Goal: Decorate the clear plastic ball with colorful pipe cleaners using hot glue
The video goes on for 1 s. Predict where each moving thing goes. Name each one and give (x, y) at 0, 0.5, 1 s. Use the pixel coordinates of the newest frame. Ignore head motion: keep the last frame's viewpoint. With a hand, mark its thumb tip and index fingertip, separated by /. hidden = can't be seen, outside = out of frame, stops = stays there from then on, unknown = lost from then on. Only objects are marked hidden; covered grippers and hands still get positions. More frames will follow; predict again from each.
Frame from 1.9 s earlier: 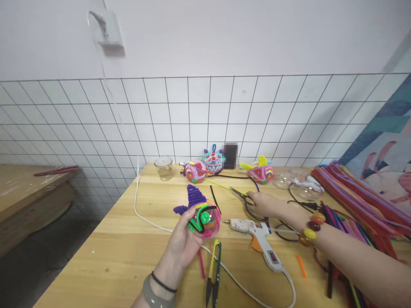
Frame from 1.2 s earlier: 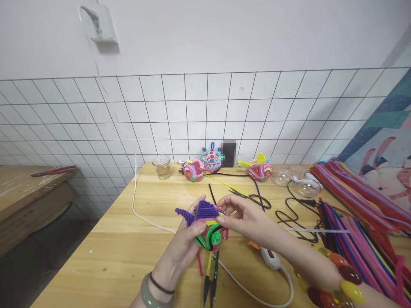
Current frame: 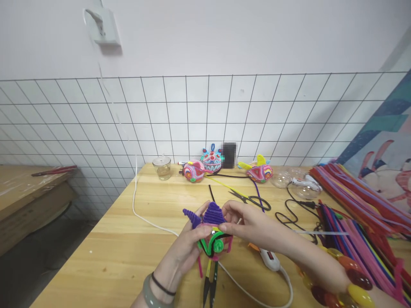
clear plastic ball decorated with pipe cleaners, purple fins and green eyes: (214, 234) (208, 225) (201, 219)
white hot glue gun: (266, 252) (266, 252) (257, 232)
left hand: (212, 228)/(209, 201) (205, 219)/(211, 210) (191, 210)/(199, 198)
right hand: (218, 228)/(222, 224) (233, 213)/(231, 208) (261, 250)/(275, 259)

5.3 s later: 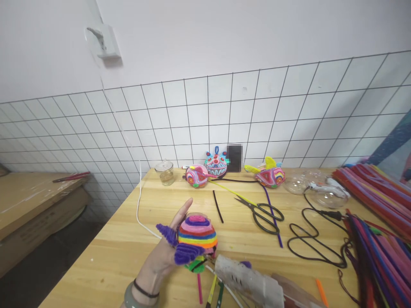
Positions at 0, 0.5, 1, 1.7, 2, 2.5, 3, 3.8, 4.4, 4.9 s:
clear plastic ball decorated with pipe cleaners, purple fins and green eyes: (196, 240) (196, 240) (191, 234) (197, 240) (201, 240) (200, 238) (201, 238) (202, 236) stops
white hot glue gun: (260, 288) hidden hidden (266, 244) (277, 252) stops
left hand: (194, 253)/(189, 203) (194, 251)/(189, 202) (180, 246)/(184, 200) (185, 254)/(190, 201) (193, 255)/(192, 202) (193, 252)/(192, 202) (195, 251)/(193, 203) (195, 248)/(191, 202) (198, 243)/(192, 201) (200, 243)/(192, 201)

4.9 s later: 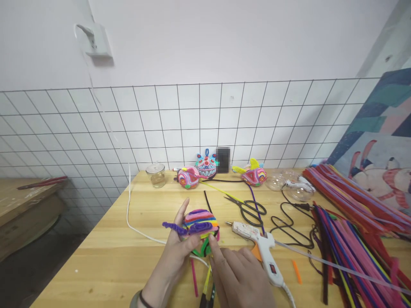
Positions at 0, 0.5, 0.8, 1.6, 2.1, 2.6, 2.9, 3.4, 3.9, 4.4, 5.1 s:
left hand: (198, 236)/(186, 201) (198, 235)/(186, 200) (199, 235)/(186, 201) (199, 234)/(187, 202) (200, 233)/(187, 202) (195, 230)/(188, 202) (190, 220)/(189, 203) (198, 226)/(192, 203) stops
right hand: (216, 263)/(207, 238) (214, 260)/(208, 237) (217, 259)/(209, 237) (221, 258)/(211, 237) (220, 260)/(211, 237) (222, 258)/(212, 234) (223, 253)/(214, 232) (224, 248)/(215, 229) (223, 250)/(215, 229) stops

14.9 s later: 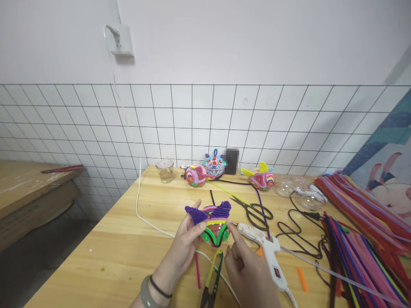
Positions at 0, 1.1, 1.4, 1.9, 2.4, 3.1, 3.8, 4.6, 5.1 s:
left hand: (206, 221)/(199, 200) (205, 221)/(197, 199) (206, 221)/(197, 200) (206, 222)/(196, 201) (205, 221)/(196, 200) (205, 221)/(197, 200) (204, 220)/(199, 200) (201, 216)/(204, 208) (202, 213)/(208, 211)
right hand: (231, 248)/(227, 225) (230, 251)/(226, 225) (230, 250)/(226, 225) (230, 251)/(226, 225) (229, 250)/(226, 224) (228, 250)/(226, 224) (227, 248)/(225, 220) (228, 246)/(230, 219) (222, 260)/(216, 231)

